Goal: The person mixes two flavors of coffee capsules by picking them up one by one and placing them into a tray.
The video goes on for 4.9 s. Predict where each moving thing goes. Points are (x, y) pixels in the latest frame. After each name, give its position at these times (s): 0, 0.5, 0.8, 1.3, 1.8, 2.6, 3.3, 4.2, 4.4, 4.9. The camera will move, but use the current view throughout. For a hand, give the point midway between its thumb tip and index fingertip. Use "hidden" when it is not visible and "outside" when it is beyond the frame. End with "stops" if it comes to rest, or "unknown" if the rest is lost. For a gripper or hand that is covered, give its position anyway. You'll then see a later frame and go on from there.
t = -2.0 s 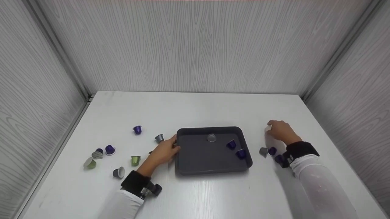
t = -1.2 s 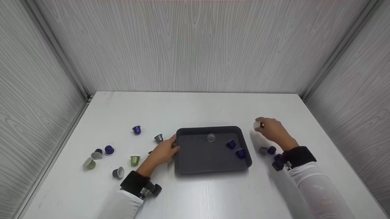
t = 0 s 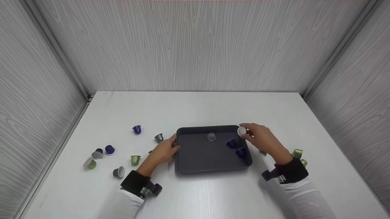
gray coffee capsule: (243, 131) (239, 133) (239, 134) (232, 141) (229, 150) (227, 154) stops
right hand: (237, 128) (235, 130) (235, 131) (228, 138) (226, 147) (227, 148) (233, 139) (256, 135) (258, 138) (258, 143)

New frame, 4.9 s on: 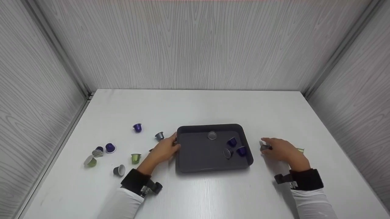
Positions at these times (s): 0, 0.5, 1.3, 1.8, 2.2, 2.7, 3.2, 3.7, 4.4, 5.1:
gray coffee capsule: (264, 148) (263, 146) (263, 146) (262, 146) (260, 146) (256, 144) (251, 141) (237, 136) (220, 133) (218, 135)
right hand: (259, 142) (261, 143) (261, 144) (259, 143) (257, 144) (253, 143) (246, 140) (233, 135) (217, 132) (216, 137)

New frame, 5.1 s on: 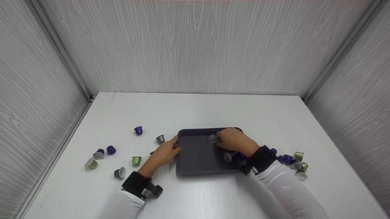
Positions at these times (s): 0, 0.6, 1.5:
right hand: (217, 140) (221, 138) (233, 139)

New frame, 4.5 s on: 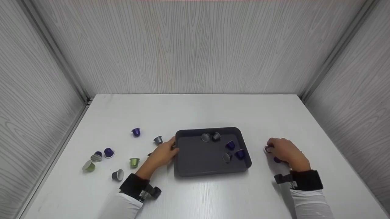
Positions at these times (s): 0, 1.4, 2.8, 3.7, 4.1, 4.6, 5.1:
purple coffee capsule: (269, 149) (251, 142) (211, 142) (213, 150) (219, 154) stops
right hand: (264, 145) (247, 139) (210, 139) (212, 141) (215, 137) (227, 131) (240, 131)

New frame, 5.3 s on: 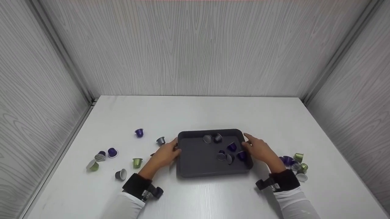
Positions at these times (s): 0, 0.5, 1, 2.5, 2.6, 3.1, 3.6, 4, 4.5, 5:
gray coffee capsule: (161, 141) (161, 141) (161, 141) (162, 142) (162, 142) (160, 145) (162, 141) (166, 138) (179, 140) (190, 149)
left hand: (177, 139) (177, 139) (176, 138) (160, 138) (160, 138) (159, 142) (161, 137) (166, 133) (180, 135) (190, 144)

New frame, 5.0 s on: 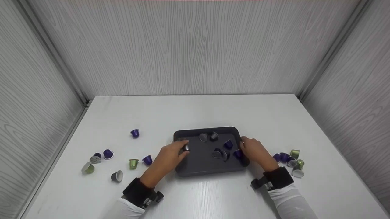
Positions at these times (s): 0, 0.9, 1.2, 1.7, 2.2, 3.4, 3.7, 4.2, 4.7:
gray coffee capsule: (186, 148) (188, 158) stops
purple coffee capsule: (147, 160) (147, 160) (147, 160) hidden hidden (152, 158) (152, 158) (154, 151) (166, 142)
left hand: (186, 144) (185, 146) (188, 147) (182, 144) (168, 145) (150, 156) (151, 156) (153, 149) (164, 141)

